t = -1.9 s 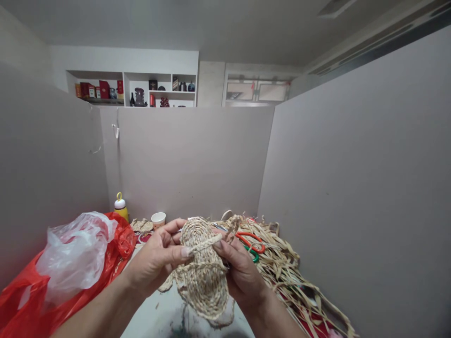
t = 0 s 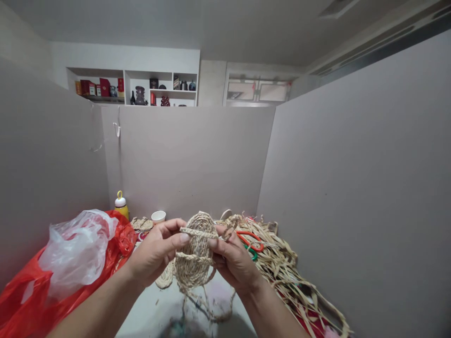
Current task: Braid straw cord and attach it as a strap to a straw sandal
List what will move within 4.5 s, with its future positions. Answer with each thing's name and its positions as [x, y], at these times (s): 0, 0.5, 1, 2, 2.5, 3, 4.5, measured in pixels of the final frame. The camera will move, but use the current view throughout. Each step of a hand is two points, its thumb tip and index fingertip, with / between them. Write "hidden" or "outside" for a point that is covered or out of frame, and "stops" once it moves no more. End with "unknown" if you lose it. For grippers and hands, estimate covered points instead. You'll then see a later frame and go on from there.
woven straw sandal with two straps: [197, 250] [204, 241] [200, 235] [212, 218] [204, 221] [211, 220] [197, 220]
small woven straw sandal: [142, 223] [142, 223] [142, 223] [142, 223] [142, 210] [143, 203] [194, 248]
braided straw cord: [211, 315] [210, 313] [211, 314] [201, 301] [198, 290] [199, 295] [200, 291]
left hand: [190, 236]/[190, 234] [192, 236]/[188, 236] [187, 230]/[184, 232] [146, 203]/[145, 203] unknown
right hand: [208, 241]/[208, 243] [217, 229]/[219, 237] [217, 232]/[219, 237] [221, 217]/[232, 228] [213, 219]/[222, 228] [219, 217]/[230, 228] [212, 221]/[221, 232]

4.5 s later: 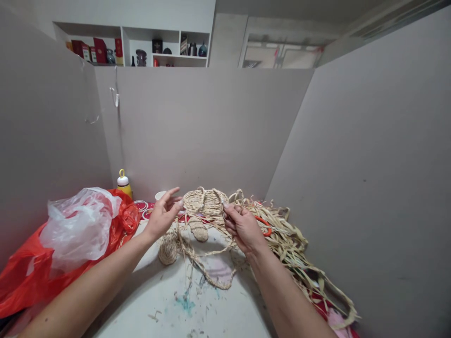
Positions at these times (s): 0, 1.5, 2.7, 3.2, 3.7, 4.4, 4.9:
woven straw sandal with two straps: [205, 203] [200, 210] [151, 190] hidden hidden [139, 204] [139, 204]
small woven straw sandal: [199, 230] [199, 230] [199, 230] [199, 230] [199, 230] [202, 215] [168, 206]
left hand: [184, 204]/[182, 191] [191, 211]/[191, 209] [148, 184]/[148, 185] unknown
right hand: [223, 204]/[231, 216] [208, 215]/[216, 222] [213, 210]/[209, 215] [209, 214]/[208, 220] [212, 215]/[211, 220] [213, 215]/[212, 221] [208, 218]/[214, 228]

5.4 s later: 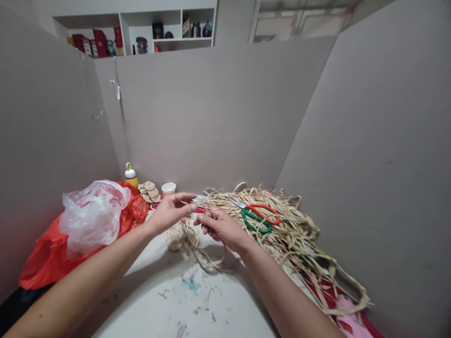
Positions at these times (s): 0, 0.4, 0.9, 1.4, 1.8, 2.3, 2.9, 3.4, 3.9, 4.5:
braided straw cord: [208, 261] [198, 264] [183, 269] [185, 263] [188, 265] [173, 259] [170, 258] [192, 258] [201, 255] [194, 256]
left hand: [193, 203]/[194, 197] [175, 208]/[175, 211] [179, 224]/[176, 227] [174, 216]/[172, 221] [169, 215]/[165, 220] [157, 207]/[153, 213] [167, 204]/[163, 210] [185, 209]/[181, 213] [194, 216]/[191, 217] [191, 222]/[194, 226]
right hand: [197, 216]/[197, 225] [177, 229]/[176, 229] [180, 242]/[187, 251] [175, 267]/[180, 235] outside/[59, 336] [201, 314]/[192, 299] [96, 312]/[105, 277] [211, 325]/[210, 288] [229, 324]/[213, 297] [198, 235]/[198, 236]

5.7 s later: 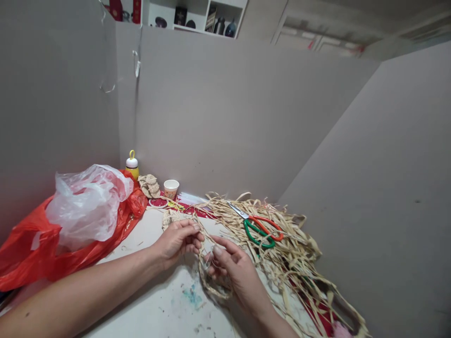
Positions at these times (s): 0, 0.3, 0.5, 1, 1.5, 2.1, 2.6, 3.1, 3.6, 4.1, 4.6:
braided straw cord: [204, 267] [205, 267] [205, 263] [209, 259] [209, 259] [210, 261] [212, 265] [213, 266] [215, 268] stops
left hand: [202, 228]/[199, 231] [201, 232]/[200, 232] [205, 235]/[209, 233] [209, 241]/[210, 240] [210, 239]/[208, 236] [212, 244]/[211, 237] [213, 250]/[212, 240] [216, 252]/[211, 250] [213, 240]/[209, 251] [211, 248]/[217, 237] [218, 252]/[215, 244]
right hand: [213, 246]/[209, 240] [211, 249]/[212, 257] [210, 252]/[213, 266] [212, 253]/[212, 249] [218, 255]/[219, 253] [220, 254]/[216, 253] [221, 251]/[220, 258] [219, 253]/[217, 260] [222, 250]/[221, 256] [223, 251]/[224, 262] [223, 254]/[225, 265]

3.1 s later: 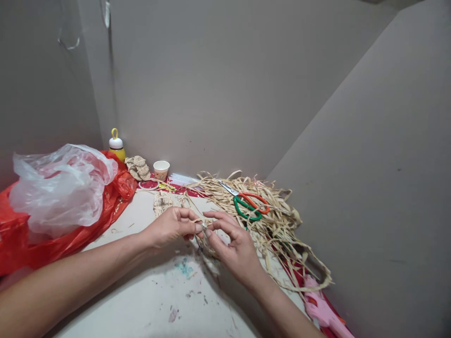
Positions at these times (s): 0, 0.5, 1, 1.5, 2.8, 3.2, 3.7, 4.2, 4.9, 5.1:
left hand: [206, 229]/[201, 228] [202, 218]/[199, 228] [200, 226]/[206, 215] [207, 229]/[205, 221] [205, 230]/[198, 228] [208, 228]/[194, 222] [205, 229]/[200, 225] [200, 226]/[208, 227] [201, 214]/[196, 224] [200, 211]/[192, 222]
right hand: [209, 230]/[207, 237] [211, 227]/[210, 233] [213, 228]/[214, 238] [212, 231]/[214, 241] [212, 228]/[210, 232] [222, 233]/[220, 234] [211, 232]/[210, 242] [216, 229]/[212, 230] [213, 234]/[219, 250] [215, 232]/[224, 251]

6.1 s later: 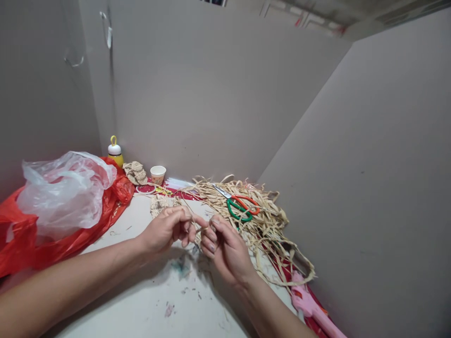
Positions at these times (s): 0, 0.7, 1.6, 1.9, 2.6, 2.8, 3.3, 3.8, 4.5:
braided straw cord: [198, 239] [190, 242] [192, 257] [190, 253] [198, 242] [200, 243] [197, 239] [199, 243] [196, 239]
left hand: [192, 217]/[190, 227] [191, 223]/[180, 230] [206, 235]/[202, 251] [202, 226]/[195, 243] [193, 228]/[196, 230] [194, 229]/[196, 233] [192, 223]/[196, 222] [195, 231]/[199, 234] [198, 227]/[190, 226]
right hand: [213, 220]/[218, 231] [204, 225]/[213, 237] [206, 223]/[213, 232] [209, 224]/[218, 235] [208, 230]/[207, 240] [214, 229]/[212, 234] [200, 230]/[200, 242] [206, 236]/[203, 234] [207, 236]/[195, 231]

